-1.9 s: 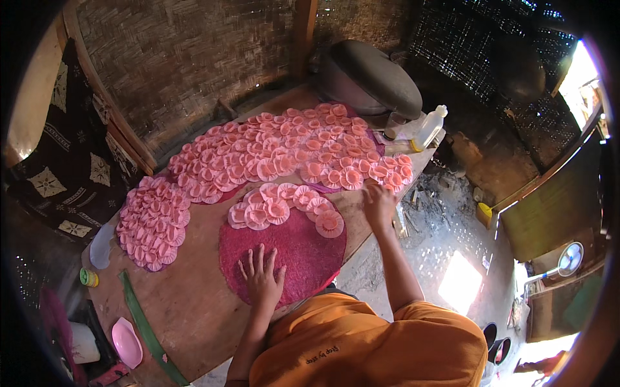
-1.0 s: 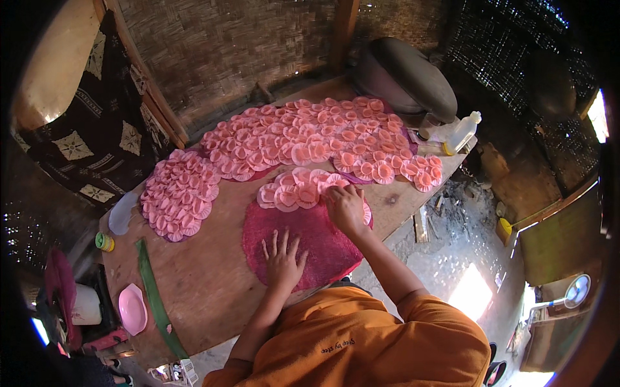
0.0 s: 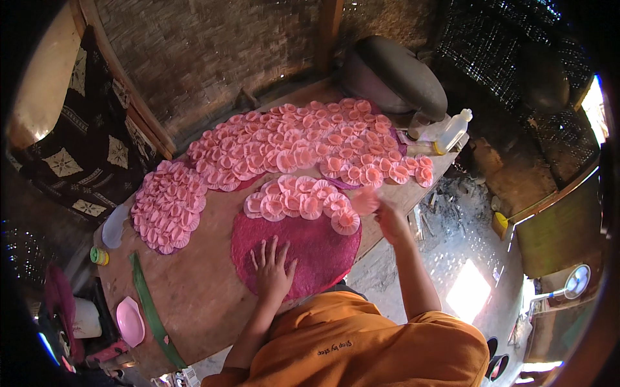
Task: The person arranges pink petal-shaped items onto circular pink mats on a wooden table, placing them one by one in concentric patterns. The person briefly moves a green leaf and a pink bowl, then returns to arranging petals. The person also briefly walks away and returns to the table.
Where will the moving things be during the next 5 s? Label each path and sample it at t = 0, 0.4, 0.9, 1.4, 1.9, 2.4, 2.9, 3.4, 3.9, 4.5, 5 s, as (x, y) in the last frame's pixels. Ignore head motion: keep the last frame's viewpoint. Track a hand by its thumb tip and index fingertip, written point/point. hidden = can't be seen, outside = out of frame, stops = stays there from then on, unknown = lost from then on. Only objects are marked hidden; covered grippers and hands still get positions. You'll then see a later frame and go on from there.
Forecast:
pink fluted petal: (364, 201) (326, 219) (328, 216) (321, 217) (327, 226) stops
pink fluted petal: hidden hidden hidden (399, 173) (401, 173) (381, 200) (340, 223) (332, 224) stops
pink fluted petal: (424, 177) (424, 177) (424, 177) (424, 177) (424, 177) (424, 177) (424, 177) (423, 177) (356, 231) (347, 237) (347, 237)
right hand: (376, 197)/(368, 197) (323, 231)/(323, 220) (335, 215)/(336, 207) (325, 221)/(327, 212) (402, 166)/(404, 162) (387, 199)/(390, 191) (337, 228)/(342, 213) (426, 176)/(432, 177) (361, 232)/(363, 227) (415, 171)/(418, 169) (405, 175)/(409, 172)

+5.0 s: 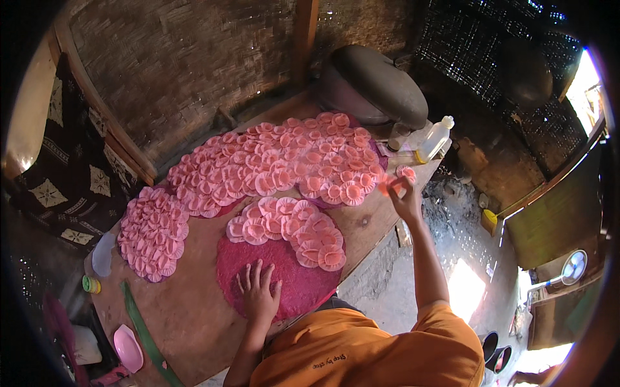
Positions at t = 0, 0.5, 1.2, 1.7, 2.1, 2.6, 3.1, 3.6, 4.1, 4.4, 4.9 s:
pink fluted petal: (387, 186) (321, 273) stops
pink fluted petal: (407, 174) (407, 174) (404, 174) (407, 175) (319, 195) (275, 242) stops
pink fluted petal: hidden hidden hidden hidden hidden hidden (287, 126) (293, 161) (288, 245) (275, 272) (244, 329)
left hand: (280, 282)/(271, 266) (282, 281)/(273, 263) (280, 282)/(271, 266) (280, 282)/(272, 267) (281, 281)/(274, 265) (284, 282)/(276, 266) (284, 283)/(275, 268) (284, 283)/(275, 268) (264, 279)/(258, 267) (247, 292)/(257, 280) (219, 302)/(249, 290)
right hand: (387, 188)/(391, 185) (323, 270)/(325, 264) (407, 171)/(415, 171) (409, 175)/(415, 174) (329, 195)/(329, 187) (284, 237)/(278, 228) (286, 130)/(288, 128) (296, 147)/(291, 154) (302, 230)/(291, 245) (292, 247)/(277, 253) (258, 308)/(256, 289)

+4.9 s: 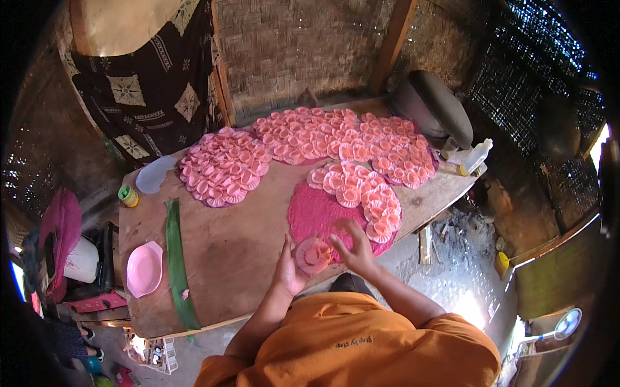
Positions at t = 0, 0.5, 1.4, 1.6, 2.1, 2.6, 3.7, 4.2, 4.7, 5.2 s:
pink fluted petal: (313, 255) (360, 215) (355, 209) stops
pink fluted petal: hidden hidden (358, 155) (358, 154) (328, 190) (325, 193) (325, 193) hidden hidden hidden
pink fluted petal: hidden hidden hidden hidden (346, 151) (347, 152) (334, 207) stops
pink fluted petal: hidden hidden hidden hidden hidden (333, 151) (337, 154) (327, 165) (307, 193) (307, 193)
left hand: (285, 234)/(314, 232) (303, 234)/(300, 221) (297, 241)/(289, 226) (293, 243)/(285, 228) (293, 240)/(284, 227) (293, 240)/(286, 228) (296, 246)/(291, 234) stops
right hand: (328, 242)/(330, 224) (359, 218)/(368, 195) (367, 155)/(367, 148) (361, 156)/(358, 149) (332, 188)/(332, 182) (348, 152)/(347, 146) (342, 155)/(345, 149) (333, 167)/(334, 160) (337, 158)/(338, 152) (358, 148)/(359, 142)

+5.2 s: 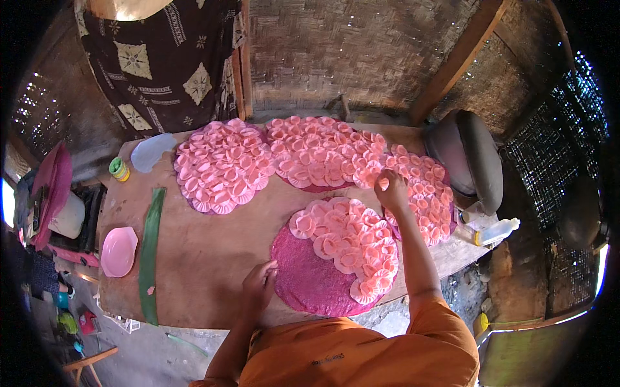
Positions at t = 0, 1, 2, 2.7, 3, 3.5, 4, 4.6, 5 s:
pink fluted petal: (369, 176) (312, 243) (312, 243) (312, 243) (312, 243) (312, 243) hidden hidden hidden
pink fluted petal: hidden (366, 176) (291, 240) stops
pink fluted petal: hidden hidden (371, 173) (375, 169) (362, 235) (348, 275) stops
left hand: (274, 272)/(274, 262) (274, 272)/(273, 262) (277, 271)/(276, 262) (272, 272)/(272, 263) (273, 270)/(275, 263) (276, 271)/(277, 263) (269, 272)/(270, 265) (264, 278)/(264, 271) (268, 275)/(268, 270)
right hand: (376, 183)/(379, 178) (368, 174)/(371, 168) (296, 238)/(294, 228) (376, 171)/(379, 164) (370, 235)/(373, 227) (354, 273)/(358, 266) (398, 178)/(401, 175) (365, 139)/(367, 137) (380, 137)/(380, 134)

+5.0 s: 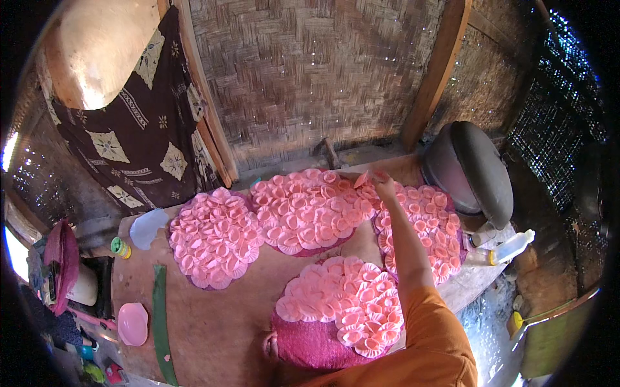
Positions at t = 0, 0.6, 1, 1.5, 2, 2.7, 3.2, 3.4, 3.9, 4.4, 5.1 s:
pink fluted petal: (361, 180) (356, 172) (353, 172) (378, 314) (357, 349) stops
left hand: (274, 339)/(273, 333) (275, 336)/(274, 331) (275, 336)/(275, 330) (279, 336)/(281, 332) (279, 334)/(282, 330) (337, 361)/(334, 353) (357, 357)/(353, 350) (358, 357)/(355, 351) (357, 356)/(355, 350) stops
right hand: (372, 175)/(372, 171) (354, 174)/(360, 163) (354, 175)/(352, 167) (377, 320)/(382, 303) (362, 349)/(365, 335) (372, 351)/(361, 349) (363, 351)/(362, 346) (363, 356)/(363, 349) (370, 354)/(362, 347) (364, 351)/(364, 346) (364, 355)/(361, 348)

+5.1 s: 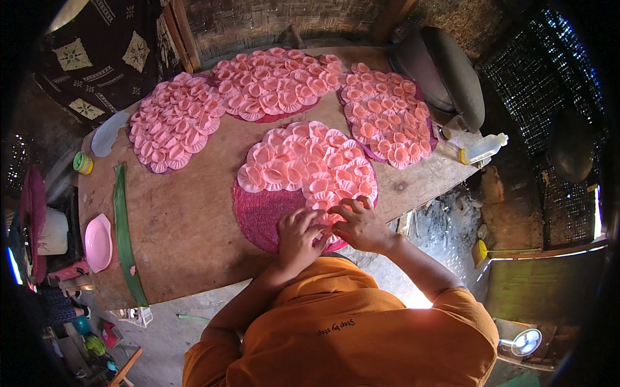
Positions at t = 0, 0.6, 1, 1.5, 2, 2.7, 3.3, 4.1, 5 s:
pink fluted petal: hidden hidden (332, 80) (330, 79) (356, 111) (292, 199) stops
pink fluted petal: hidden hidden hidden hidden hidden (325, 68) (334, 73) (318, 197) (305, 220)
left hand: (326, 235)/(325, 228) (281, 221)/(280, 216) (262, 215)/(260, 210) (254, 219)/(251, 215) (258, 218)/(256, 216) (267, 212)/(265, 211) (265, 221)/(263, 219) (269, 215)/(267, 213) (264, 218)/(263, 217)
right hand: (337, 237)/(333, 229) (338, 231)/(330, 227) (348, 89)/(347, 82) (331, 82)/(335, 77) (353, 114)/(355, 107) (298, 196)/(291, 182) (336, 74)/(341, 71) (321, 191)/(314, 176) (351, 73)/(354, 74)

